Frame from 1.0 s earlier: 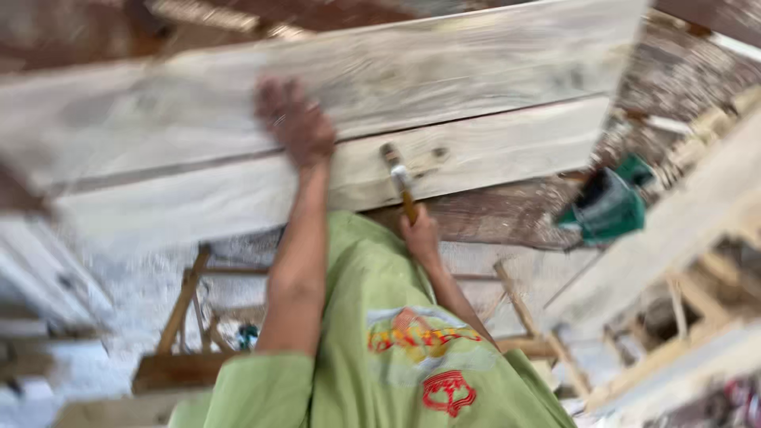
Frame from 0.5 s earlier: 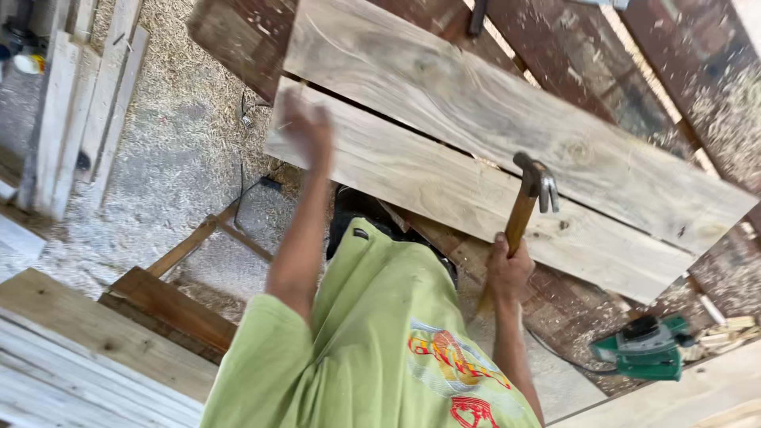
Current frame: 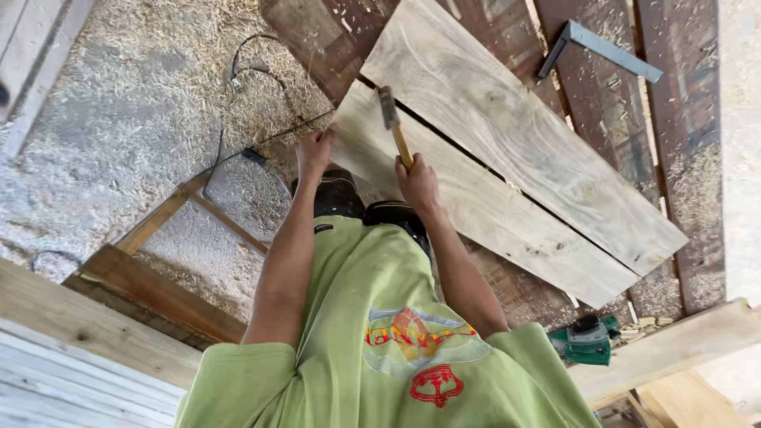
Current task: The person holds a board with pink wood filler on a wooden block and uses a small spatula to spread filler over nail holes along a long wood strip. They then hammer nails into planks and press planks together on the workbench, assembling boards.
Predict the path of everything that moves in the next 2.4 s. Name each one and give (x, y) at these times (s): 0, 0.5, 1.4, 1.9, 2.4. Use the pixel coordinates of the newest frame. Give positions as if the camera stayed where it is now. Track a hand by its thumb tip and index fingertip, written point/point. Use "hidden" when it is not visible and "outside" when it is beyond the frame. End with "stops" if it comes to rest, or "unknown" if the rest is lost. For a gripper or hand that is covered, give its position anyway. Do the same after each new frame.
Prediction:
claw hammer with wooden handle: (397, 133) (387, 138) (478, 333) (481, 321) (584, 281)
pair of joined pale wooden planks: (499, 160) (495, 156) (508, 189) (523, 191) (546, 185)
left hand: (339, 109)/(336, 139) (344, 109)/(327, 144) (430, 205)/(472, 213) (400, 198)/(444, 184) (458, 234)/(492, 212)
right hand: (392, 149)/(406, 157) (377, 155)/(392, 168) (472, 328)/(457, 335) (476, 318)/(463, 320) (549, 272)/(582, 270)

